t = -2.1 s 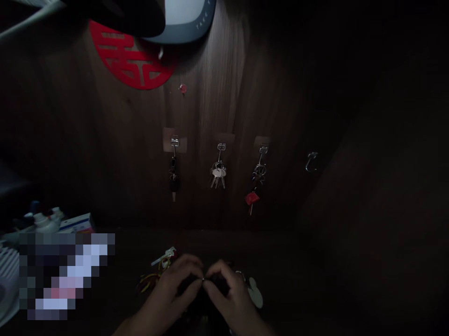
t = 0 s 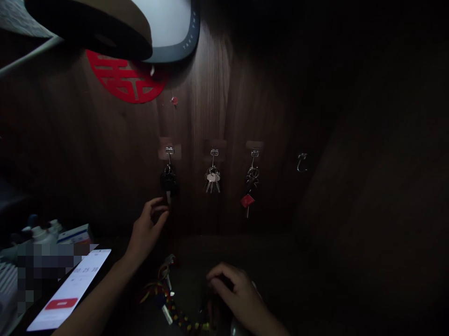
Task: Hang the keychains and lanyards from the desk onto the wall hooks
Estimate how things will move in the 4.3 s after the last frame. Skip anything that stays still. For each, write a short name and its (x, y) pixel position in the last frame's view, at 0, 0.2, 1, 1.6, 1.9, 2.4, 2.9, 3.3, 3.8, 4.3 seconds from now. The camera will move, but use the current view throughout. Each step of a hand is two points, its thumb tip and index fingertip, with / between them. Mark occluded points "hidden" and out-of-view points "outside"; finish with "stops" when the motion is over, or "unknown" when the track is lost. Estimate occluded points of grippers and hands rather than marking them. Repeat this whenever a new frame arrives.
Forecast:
gray fob keychain with mouse-shaped charm: (237, 327) (237, 327) (237, 327) (233, 305) (220, 300) (203, 298) (195, 286) (196, 273) (193, 276) (196, 280)
left hand: (168, 211)/(163, 199) (171, 238)/(172, 233) (208, 323)/(217, 318) (190, 290)/(193, 298) (194, 289)/(200, 289) (201, 280)/(205, 285) (194, 267)/(194, 279) (194, 258)/(195, 266) (188, 237)/(197, 239) (185, 240)/(193, 233)
right hand: (213, 279)/(207, 283) (221, 267)/(217, 270) (243, 268)/(239, 271) (231, 275)/(230, 277) (213, 273)/(216, 273) (206, 271)/(212, 274) (203, 275)/(203, 274) (200, 291)/(205, 255) (199, 286)/(195, 283) (203, 287)/(200, 281)

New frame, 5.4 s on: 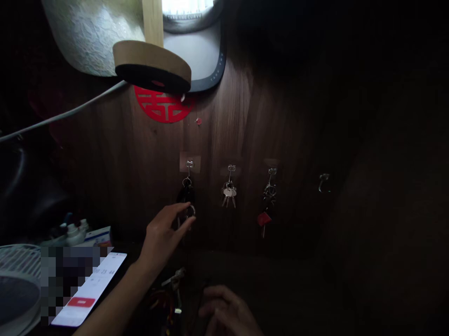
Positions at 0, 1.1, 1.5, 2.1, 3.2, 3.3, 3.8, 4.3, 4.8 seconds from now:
gray fob keychain with mouse-shaped charm: (185, 220) (185, 202) stops
red and yellow braided keychain: (167, 313) (167, 313) (167, 313) (167, 313) outside outside outside outside outside
brown leather strap keychain: (199, 295) (199, 295) (199, 295) (199, 295) (197, 306) (196, 306) (208, 309) (226, 292) (230, 288)
keys with yellow cord and blue fob: (160, 301) (160, 301) (160, 301) (173, 310) (173, 315) (174, 317) (170, 308) (163, 305) (163, 305)
left hand: (192, 217)/(190, 204) (188, 186)/(189, 176) (181, 196)/(180, 185) (178, 266)/(186, 262) (176, 301)/(186, 284) (178, 301)/(190, 285) (163, 283)/(177, 270) (151, 279)/(159, 276) outside/(171, 335)
right hand: (216, 309)/(205, 297) (208, 319)/(199, 312) (206, 324)/(198, 317) (214, 302)/(209, 303) (219, 292)/(214, 289) (217, 302)/(207, 288) (222, 302)/(215, 303) (241, 288)/(239, 292) (247, 289)/(245, 282)

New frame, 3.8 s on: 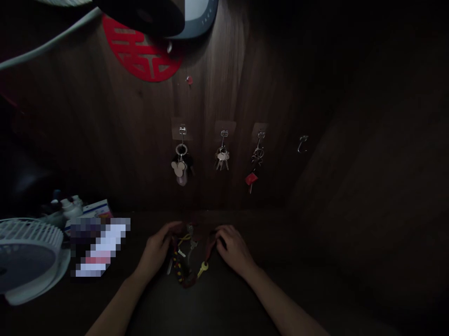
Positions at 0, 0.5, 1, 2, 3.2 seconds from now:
red and yellow braided keychain: (180, 271) (167, 271) (173, 269) (207, 239) (244, 236)
brown leather strap keychain: (210, 246) (223, 234) (225, 232) (230, 233) (230, 233)
left hand: (172, 234)/(182, 224) (160, 234)/(166, 231) (182, 281)/(183, 266) (210, 253)/(210, 235) (209, 233)/(218, 226)
right hand: (220, 241)/(215, 242) (234, 231)/(233, 233) (239, 230)/(237, 226) (205, 243)/(207, 242) (239, 223)/(234, 216)

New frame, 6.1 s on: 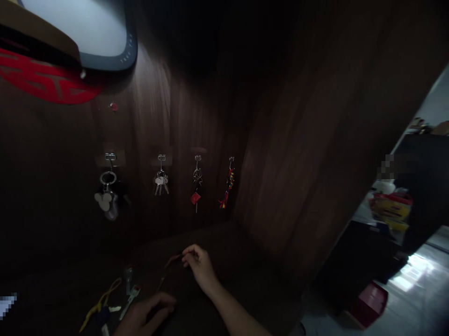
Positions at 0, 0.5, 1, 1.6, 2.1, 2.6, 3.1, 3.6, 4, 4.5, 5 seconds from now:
silver key with red loop: (130, 300) (130, 300) hidden hidden (158, 275) (177, 262) (175, 263) (174, 267) (170, 268) (170, 271) (206, 231)
right hand: (184, 252)/(182, 255) (179, 263)/(174, 266) (180, 264)/(174, 267) (181, 265)/(174, 268) (180, 265)/(174, 268) (179, 268)/(176, 255) (178, 265)/(175, 268) (176, 269)/(176, 281) (173, 277)/(170, 265) (169, 278)/(166, 282) (204, 229)/(203, 235)

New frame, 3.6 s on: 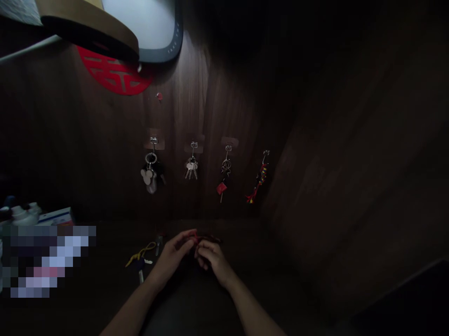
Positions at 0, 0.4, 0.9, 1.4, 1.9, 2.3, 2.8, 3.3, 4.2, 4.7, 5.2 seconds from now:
silver key with red loop: (196, 245) (193, 244) (192, 246) (229, 221) (268, 173) (265, 173) (259, 177) stops
brown leather strap keychain: (210, 238) (210, 238) (210, 238) (210, 238) (210, 238) (210, 238) (210, 238) (210, 238) (196, 237) (197, 244) (196, 241)
left hand: (195, 240)/(197, 233) (193, 238)/(192, 244) (194, 239)/(189, 246) (191, 235)/(188, 238) (192, 243)/(194, 243) (192, 243)/(195, 243) (188, 242)/(190, 241) (181, 238)/(183, 236) (184, 241)/(189, 237) (194, 252)/(200, 242) (194, 249)/(204, 244)
right hand: (198, 247)/(197, 257) (194, 252)/(193, 241) (191, 252)/(188, 255) (228, 219)/(225, 224) (266, 171)/(265, 173) (260, 174)/(260, 177) (252, 197)/(253, 198) (223, 226)/(222, 226) (212, 247)/(207, 245) (202, 243)/(205, 249) (206, 241)/(198, 235)

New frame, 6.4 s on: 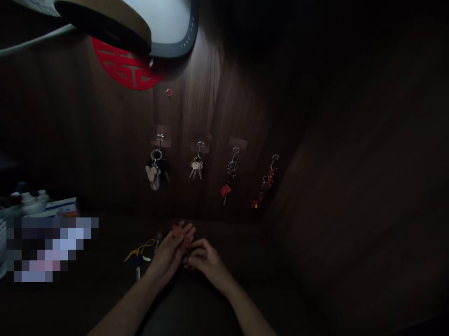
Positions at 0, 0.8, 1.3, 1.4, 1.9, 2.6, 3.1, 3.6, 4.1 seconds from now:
brown leather strap keychain: (182, 237) (177, 240) (181, 236) (186, 234) (191, 245) (277, 182) (278, 172) (271, 178) (274, 176)
left hand: (184, 235)/(184, 223) (170, 229)/(171, 218) (183, 232)/(186, 228) (188, 238)/(193, 236) (195, 244)/(198, 240) (205, 261)/(208, 263) (206, 259)/(209, 262) (205, 260)/(209, 264) (203, 263)/(208, 265)
right hand: (187, 258)/(191, 252) (198, 252)/(196, 250) (205, 249)/(202, 249) (205, 249)/(202, 244) (195, 251)/(191, 254) (283, 174)/(277, 181) (280, 166)/(277, 175) (272, 169)/(269, 174) (274, 168)/(275, 176)

